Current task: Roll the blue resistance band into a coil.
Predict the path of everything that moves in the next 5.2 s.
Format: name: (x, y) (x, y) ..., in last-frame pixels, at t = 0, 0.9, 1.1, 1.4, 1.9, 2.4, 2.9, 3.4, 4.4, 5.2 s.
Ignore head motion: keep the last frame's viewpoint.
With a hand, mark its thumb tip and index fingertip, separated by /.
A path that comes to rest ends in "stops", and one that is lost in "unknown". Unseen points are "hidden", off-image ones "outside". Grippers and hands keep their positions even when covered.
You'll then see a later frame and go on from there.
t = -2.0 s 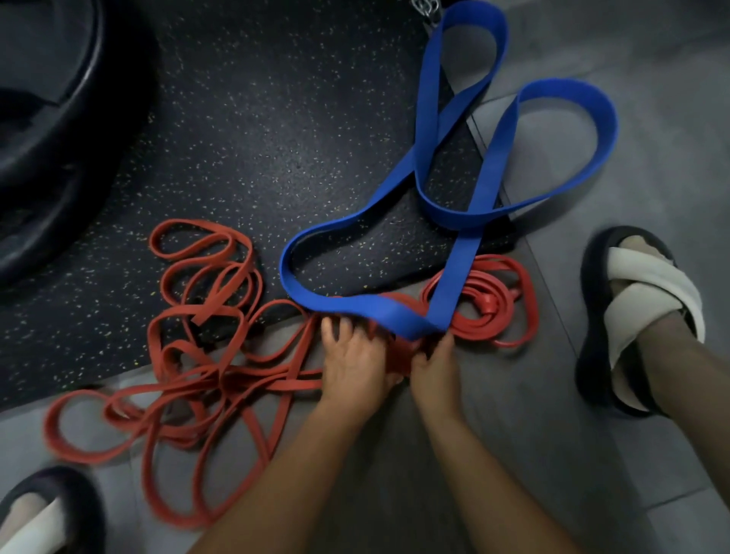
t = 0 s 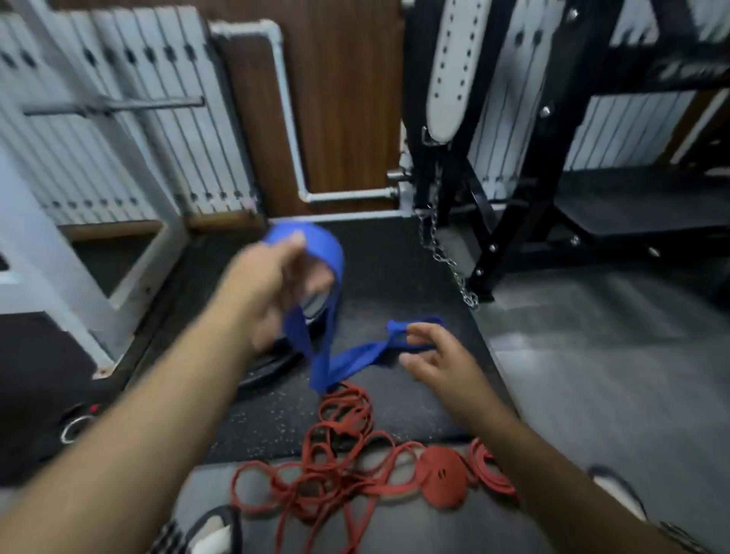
blue resistance band: (325, 331) (297, 370) (293, 362) (293, 336) (320, 344) (317, 342) (314, 320) (315, 308) (320, 311) (319, 322)
left hand: (313, 243)/(326, 248) (285, 322)/(279, 337) (272, 308)/(278, 322) (258, 302)/(256, 315) (292, 351)/(293, 316) (303, 331)/(296, 310) (285, 317)/(283, 293) (275, 309)/(281, 281) (291, 319)/(295, 296) (295, 326)/(295, 293)
right hand: (399, 356)/(401, 328) (278, 342)/(268, 305) (259, 347)/(262, 298) (262, 336)/(269, 313) (287, 341)/(278, 318) (289, 316)/(280, 291) (291, 327)/(286, 295) (291, 313)/(292, 284) (294, 317)/(294, 279) (296, 335)/(291, 303)

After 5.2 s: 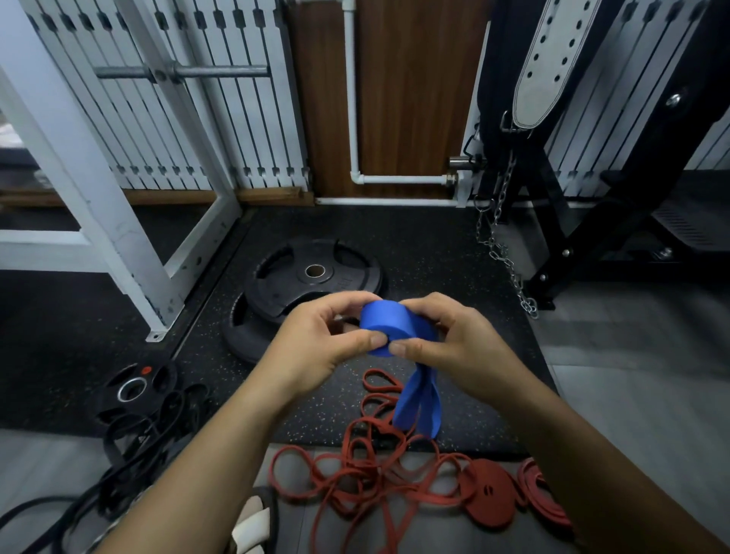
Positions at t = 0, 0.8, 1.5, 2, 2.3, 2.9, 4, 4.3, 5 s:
blue resistance band: (395, 328) (401, 315) (373, 312) (387, 334) (386, 305) (374, 307) (384, 296) (383, 300) (376, 306)
left hand: (385, 339)/(389, 302) (383, 334)/(374, 277) (376, 333)/(370, 299) (383, 348)/(393, 314) (374, 316)/(373, 291) (360, 319)/(354, 291) (384, 313)/(367, 280) (371, 313)/(374, 285) (353, 304)/(359, 281)
right hand: (384, 348)/(382, 311) (398, 329)/(393, 302) (376, 330)/(374, 298) (382, 347)/(388, 311) (397, 324)/(394, 289) (396, 332)/(397, 300) (395, 331)/(388, 288) (393, 316)/(378, 285) (385, 339)/(382, 287)

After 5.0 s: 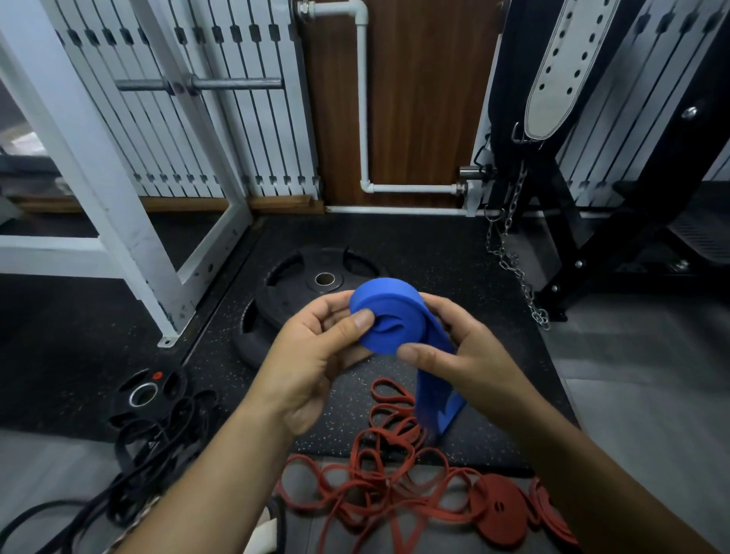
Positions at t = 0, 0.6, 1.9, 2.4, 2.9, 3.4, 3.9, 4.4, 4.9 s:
blue resistance band: (391, 320) (394, 321) (385, 357) (384, 343) (384, 345) (384, 342) (394, 358) (394, 353) (387, 356)
left hand: (368, 318)/(373, 294) (370, 321)/(376, 304) (374, 337)/(378, 320) (375, 332)/(376, 304) (375, 337)/(375, 307) (368, 327)/(381, 310) (384, 366)/(386, 328) (387, 364)/(384, 317) (376, 348)/(381, 324)
right hand: (400, 353)/(397, 300) (402, 330)/(388, 312) (411, 353)/(390, 323) (415, 357)/(396, 314) (396, 349)/(392, 319) (398, 344)/(391, 306) (394, 356)/(394, 313) (395, 357)/(392, 320) (401, 371)/(394, 329)

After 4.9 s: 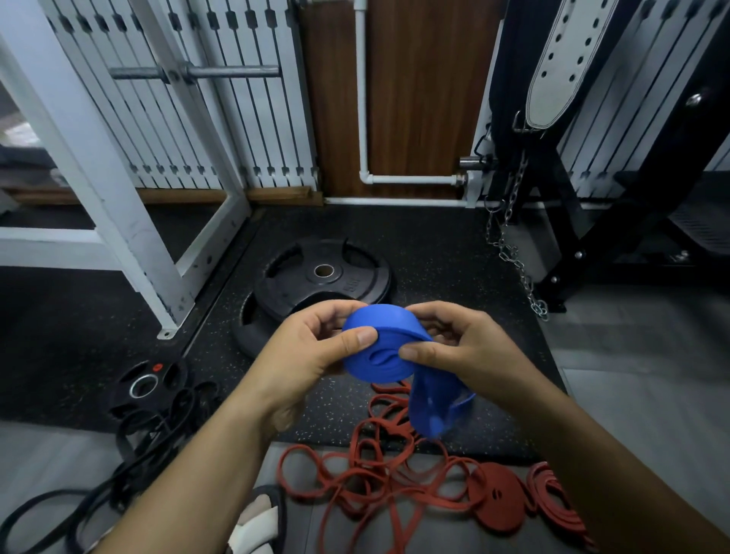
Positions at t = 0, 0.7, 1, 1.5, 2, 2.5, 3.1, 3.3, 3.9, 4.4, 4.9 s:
blue resistance band: (387, 345) (380, 352) (381, 343) (374, 321) (381, 329) (378, 369) (361, 339) (359, 333) (345, 324) (348, 344) (352, 339)
left hand: (376, 337)/(380, 313) (378, 345)/(381, 315) (388, 350)/(378, 306) (358, 311)/(361, 281) (361, 318)/(372, 298) (389, 337)/(384, 323) (358, 327)/(361, 295) (357, 327)/(359, 291) (334, 299)/(337, 275) (342, 308)/(353, 298) (339, 299)/(352, 291)
right hand: (401, 360)/(393, 319) (420, 344)/(394, 319) (412, 352)/(395, 322) (392, 332)/(388, 297) (392, 332)/(385, 296) (380, 375)/(382, 339) (412, 328)/(386, 303) (408, 333)/(383, 302) (365, 340)/(356, 308) (365, 347)/(352, 319) (366, 351)/(357, 312)

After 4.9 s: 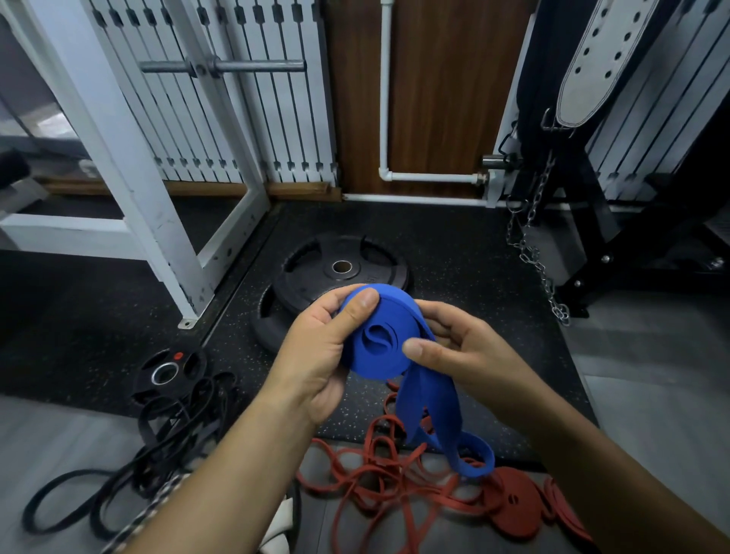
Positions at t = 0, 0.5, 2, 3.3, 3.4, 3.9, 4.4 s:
blue resistance band: (384, 336) (392, 341) (375, 338) (373, 330) (376, 333) (382, 361) (377, 348)
left hand: (373, 295)/(384, 287) (391, 312)/(388, 286) (408, 315)/(383, 291) (359, 288)/(356, 286) (365, 290)/(361, 288) (403, 315)/(388, 315) (406, 315)/(385, 306)
right hand: (400, 349)/(389, 309) (398, 350)/(395, 321) (422, 344)/(404, 313) (384, 321)/(377, 298) (388, 321)/(377, 300) (386, 349)/(379, 326) (420, 327)/(397, 309)

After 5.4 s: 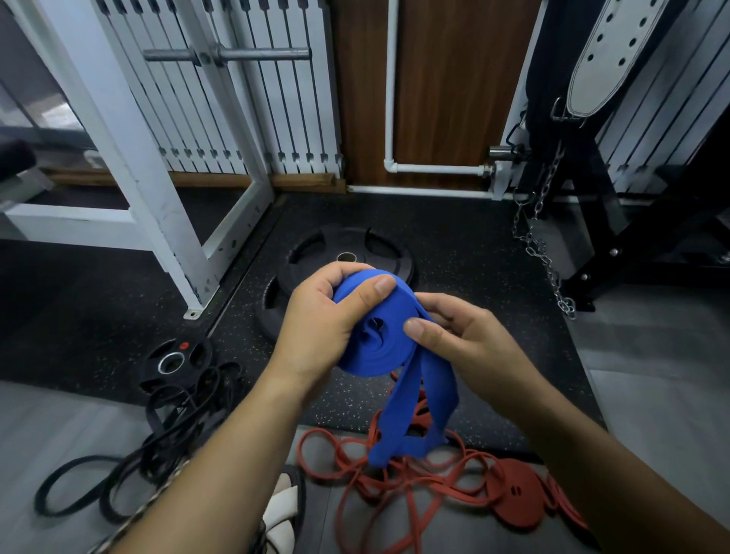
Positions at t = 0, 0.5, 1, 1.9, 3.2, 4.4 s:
blue resistance band: (379, 327) (397, 331) (403, 332) (420, 322) (368, 320) (236, 286)
left hand: (398, 283)/(387, 277) (375, 273)/(391, 284) (408, 285)/(403, 276) (430, 288)/(420, 276) (386, 277)/(386, 257) (211, 232)/(218, 242)
right hand: (408, 329)/(391, 299) (412, 307)/(399, 285) (420, 302)/(412, 269) (434, 299)/(430, 256) (462, 316)/(446, 289) (453, 401)/(469, 392)

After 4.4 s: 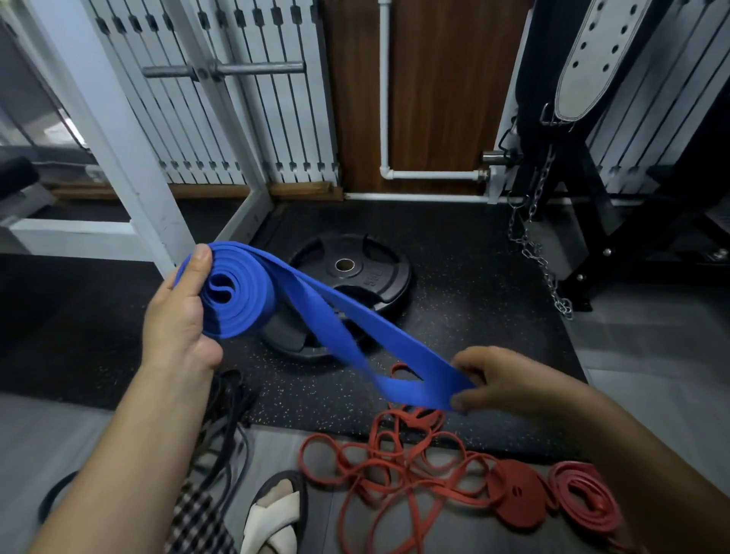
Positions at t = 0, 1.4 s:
blue resistance band: (234, 292) (379, 339)
left hand: (209, 241)/(216, 251) (408, 320)/(394, 277)
right hand: (447, 400)/(462, 391) (404, 347)/(397, 318)

